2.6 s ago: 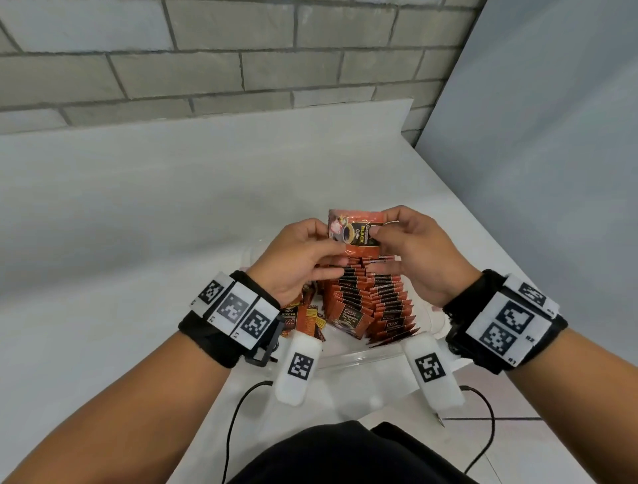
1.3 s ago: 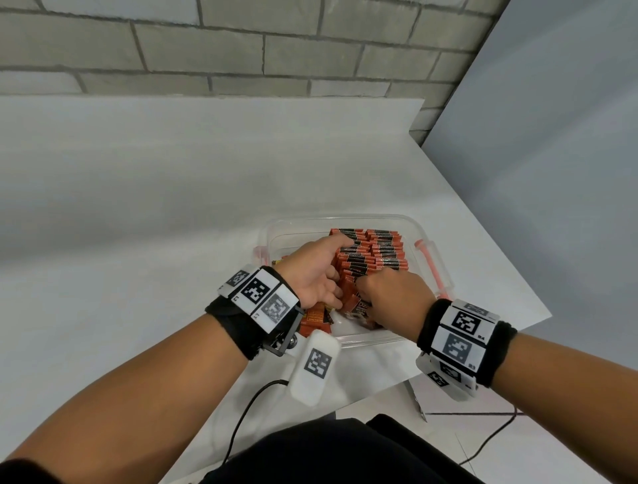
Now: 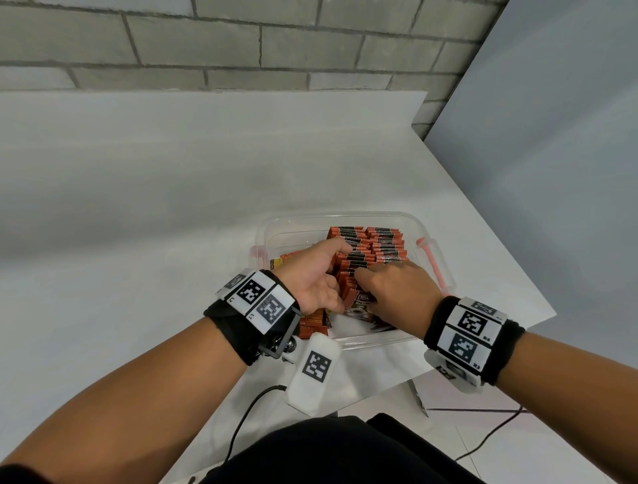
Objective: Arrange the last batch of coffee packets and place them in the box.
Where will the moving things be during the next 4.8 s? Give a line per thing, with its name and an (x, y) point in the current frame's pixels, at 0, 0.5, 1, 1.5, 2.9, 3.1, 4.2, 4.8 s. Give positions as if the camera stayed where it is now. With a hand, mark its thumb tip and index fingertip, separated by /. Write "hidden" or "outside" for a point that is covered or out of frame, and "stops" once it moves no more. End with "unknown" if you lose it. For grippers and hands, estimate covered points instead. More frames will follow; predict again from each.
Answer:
bunch of orange coffee packets: (312, 317) (312, 317) (312, 317) (312, 317) (320, 306) (340, 285) (287, 219) (237, 225)
left hand: (356, 252)/(342, 272) (342, 240)/(339, 259) (259, 229)/(262, 217) (265, 255)/(263, 224) (251, 233)/(248, 220) (248, 217)/(248, 207) (299, 197)/(319, 184) (245, 209)/(265, 192)
right hand: (371, 294)/(364, 285) (358, 284)/(369, 274) (316, 307)/(336, 318) (299, 300)/(302, 307) (326, 307)/(322, 309) (338, 283)/(334, 287) (286, 219)/(288, 201) (297, 262)/(303, 266)

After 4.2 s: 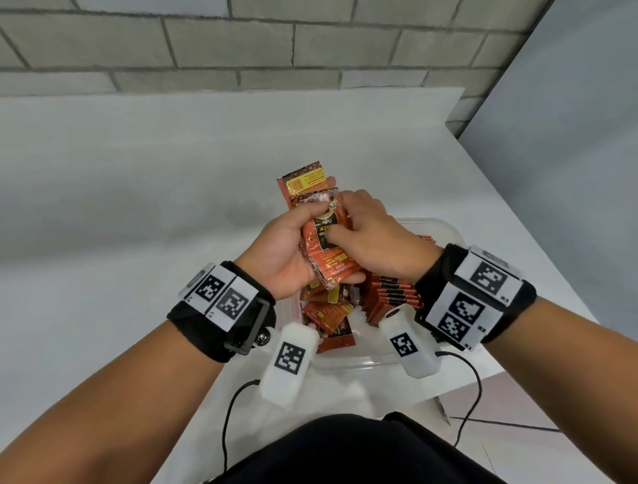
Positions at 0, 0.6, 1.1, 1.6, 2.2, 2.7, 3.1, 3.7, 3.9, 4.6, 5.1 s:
bunch of orange coffee packets: (321, 228) (272, 231) (272, 232) (285, 235) (360, 250) (362, 239) (371, 244) (366, 233) (370, 235) (370, 231) (365, 227)
left hand: (334, 205)/(355, 191) (277, 215)/(297, 198) (277, 216)/(298, 199) (292, 219)/(312, 204) (381, 257)/(392, 234) (373, 240)/(382, 222) (388, 262)/(395, 234) (370, 231)/(381, 210) (378, 228)/(382, 220) (376, 238)/(381, 221) (362, 225)/(372, 199)
right hand: (319, 226)/(321, 208) (326, 268)/(333, 272) (326, 280)/(328, 267) (380, 226)/(377, 187) (384, 226)/(385, 185) (418, 204)/(412, 203) (417, 213)/(405, 201) (415, 218)/(407, 218) (413, 218)/(405, 212) (403, 227)/(390, 216) (403, 229)/(397, 221)

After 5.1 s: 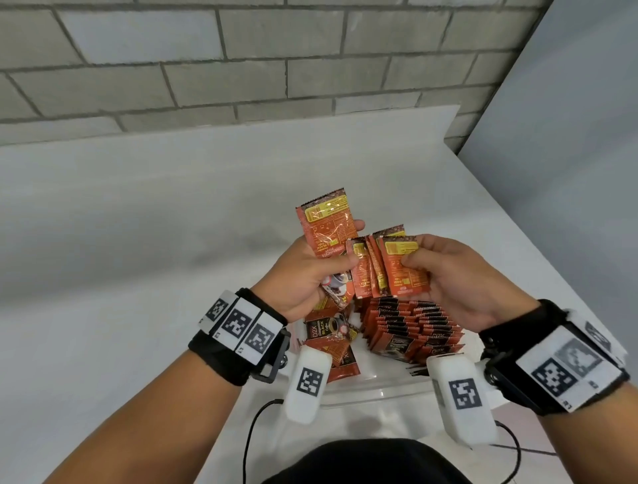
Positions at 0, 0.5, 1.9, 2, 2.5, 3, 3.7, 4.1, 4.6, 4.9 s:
bunch of orange coffee packets: (359, 255) (349, 239) (379, 231) (376, 228) (372, 252) (370, 251) (369, 261) stops
left hand: (354, 255)/(364, 229) (335, 210)/(359, 203) (371, 197)/(401, 210) (378, 199)/(396, 204) (382, 247)/(389, 246) (383, 238)/(399, 237) (364, 217)/(407, 240) (369, 216)/(407, 231) (383, 229)/(407, 242) (378, 221)/(403, 232)
right hand: (397, 256)/(390, 249) (376, 245)/(362, 243) (389, 224)/(377, 207) (388, 220)/(374, 201) (356, 311)/(358, 168) (353, 296)/(355, 178) (356, 292)/(345, 218) (352, 293)/(352, 203) (350, 293)/(348, 213) (344, 292)/(356, 202)

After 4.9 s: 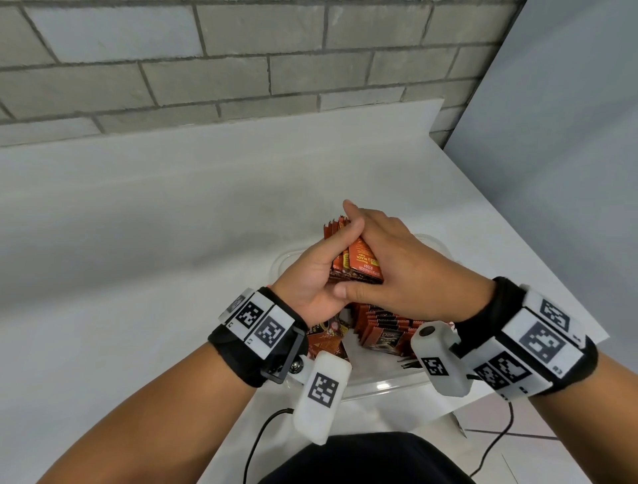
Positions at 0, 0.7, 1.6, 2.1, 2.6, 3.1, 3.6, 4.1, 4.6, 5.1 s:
bunch of orange coffee packets: (354, 252) (359, 253) (333, 240) (326, 241) (321, 247) (326, 252) (336, 260) (350, 272) (339, 261) (335, 259)
orange coffee packet: hidden hidden (358, 239) (386, 280) (381, 338) (378, 344) (380, 349) (389, 352) stops
orange coffee packet: hidden hidden hidden (332, 245) (326, 252) (330, 257) (343, 268) (371, 283) (371, 271) (395, 304)
left hand: (363, 216)/(388, 226) (370, 225)/(387, 234) (356, 250)/(365, 246) (348, 234)/(351, 230) (338, 239)/(347, 241) (342, 242)/(351, 244) (351, 250)/(358, 250) (384, 273)/(383, 255) (367, 274)/(373, 265) (359, 244)/(361, 245)
right hand: (332, 288)/(341, 198) (339, 290)/(346, 202) (361, 274)/(361, 263) (399, 267)/(396, 254) (398, 328)/(396, 330) (401, 326)/(399, 332) (389, 337)/(394, 322) (382, 266)/(382, 242) (378, 298)/(380, 285) (404, 291)/(401, 284)

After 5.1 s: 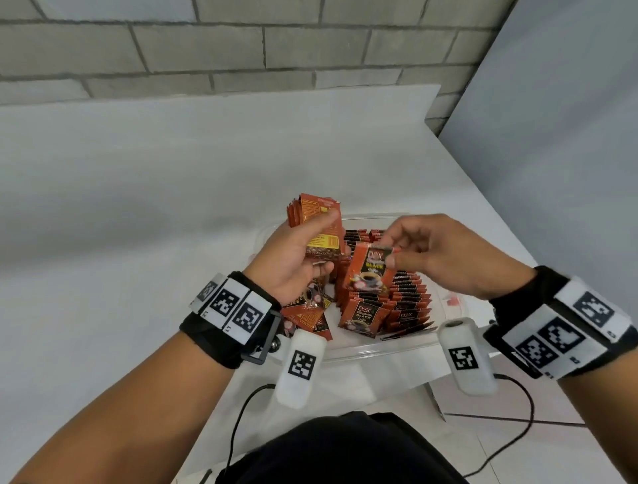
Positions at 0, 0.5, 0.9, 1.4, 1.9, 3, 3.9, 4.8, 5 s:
bunch of orange coffee packets: (317, 227) (324, 225) (325, 225) (334, 231) (330, 229) (321, 218) (321, 224) (327, 229) (341, 234)
orange coffee packet: (371, 268) (361, 315) (360, 319) (364, 320) (364, 320) (364, 320) hidden hidden hidden
orange coffee packet: (322, 228) (329, 225) (329, 226) (341, 233) (367, 192) (365, 235) (357, 323) (363, 323) (365, 321)
orange coffee packet: hidden hidden hidden hidden (334, 231) (328, 212) (326, 225) (331, 230) (351, 236)
left hand: (340, 212)/(343, 215) (350, 218)/(350, 218) (350, 218)/(352, 221) (351, 227)/(359, 218) (338, 197)/(357, 212) (350, 244)/(355, 213) (337, 214)/(342, 218) (339, 223)/(348, 224) (361, 237)/(367, 225)
right hand: (383, 261)/(380, 253) (379, 308)/(380, 308) (377, 311)/(375, 305) (378, 218)/(378, 206) (387, 203)/(397, 199) (377, 231)/(377, 213) (367, 305)/(366, 310) (365, 312)/(372, 299) (382, 230)/(383, 213)

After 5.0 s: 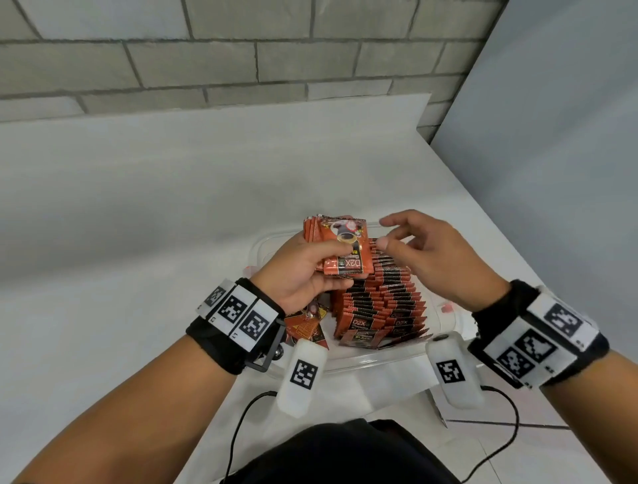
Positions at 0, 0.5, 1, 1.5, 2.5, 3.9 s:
bunch of orange coffee packets: (335, 245) (331, 242) (320, 237) (314, 239) (318, 244) (310, 243)
orange coffee packet: (345, 247) (349, 245) (372, 237) (358, 333) (356, 333) hidden
orange coffee packet: hidden hidden (325, 238) (318, 241) (322, 246) (366, 312)
left hand: (355, 247)/(360, 235) (361, 244)/(365, 226) (345, 236)/(353, 231) (331, 227)/(338, 230) (324, 236)/(341, 227) (338, 237)/(342, 230)
right hand: (375, 240)/(375, 223) (360, 266)/(368, 239) (383, 239)/(380, 225) (368, 333)/(365, 328) (362, 339)/(374, 325) (370, 301)/(362, 297)

